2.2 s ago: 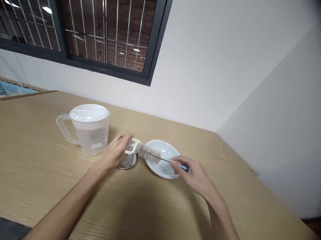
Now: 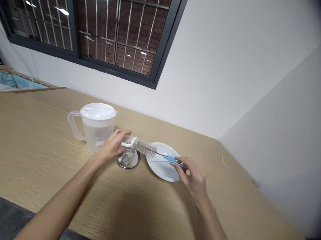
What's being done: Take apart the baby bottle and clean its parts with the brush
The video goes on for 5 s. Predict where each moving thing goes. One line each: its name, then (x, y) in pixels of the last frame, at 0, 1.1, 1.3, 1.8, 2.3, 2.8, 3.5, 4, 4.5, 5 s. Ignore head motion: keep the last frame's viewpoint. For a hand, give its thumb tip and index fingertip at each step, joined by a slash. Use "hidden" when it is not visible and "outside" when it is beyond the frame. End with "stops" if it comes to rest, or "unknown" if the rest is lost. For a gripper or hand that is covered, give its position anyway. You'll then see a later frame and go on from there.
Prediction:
right hand: (174, 164)/(175, 159) (175, 163)/(175, 164) (175, 163)/(176, 162) (174, 167)/(174, 161) (176, 165)/(176, 159) (173, 166)/(175, 168) (174, 166)/(175, 165) (174, 166)/(176, 161) (174, 164)/(175, 167) (172, 166)/(173, 164)

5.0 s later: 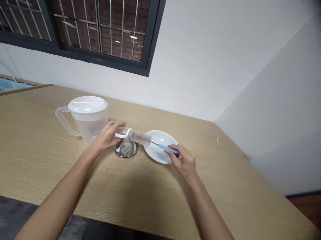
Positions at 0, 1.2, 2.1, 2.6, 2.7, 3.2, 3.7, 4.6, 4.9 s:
bottle brush with blue handle: (153, 143) (154, 143) (154, 149) (156, 144) (156, 145) (152, 142) (156, 142) stops

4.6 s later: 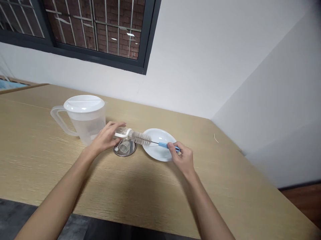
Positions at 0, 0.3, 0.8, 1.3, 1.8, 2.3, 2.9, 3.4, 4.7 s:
right hand: (169, 145)/(170, 149) (168, 148)/(170, 144) (170, 144)/(171, 148) (168, 147)/(170, 144) (165, 149)/(169, 141) (166, 146)/(168, 148) (167, 147)/(168, 147) (166, 149)/(167, 145) (167, 146)/(167, 148)

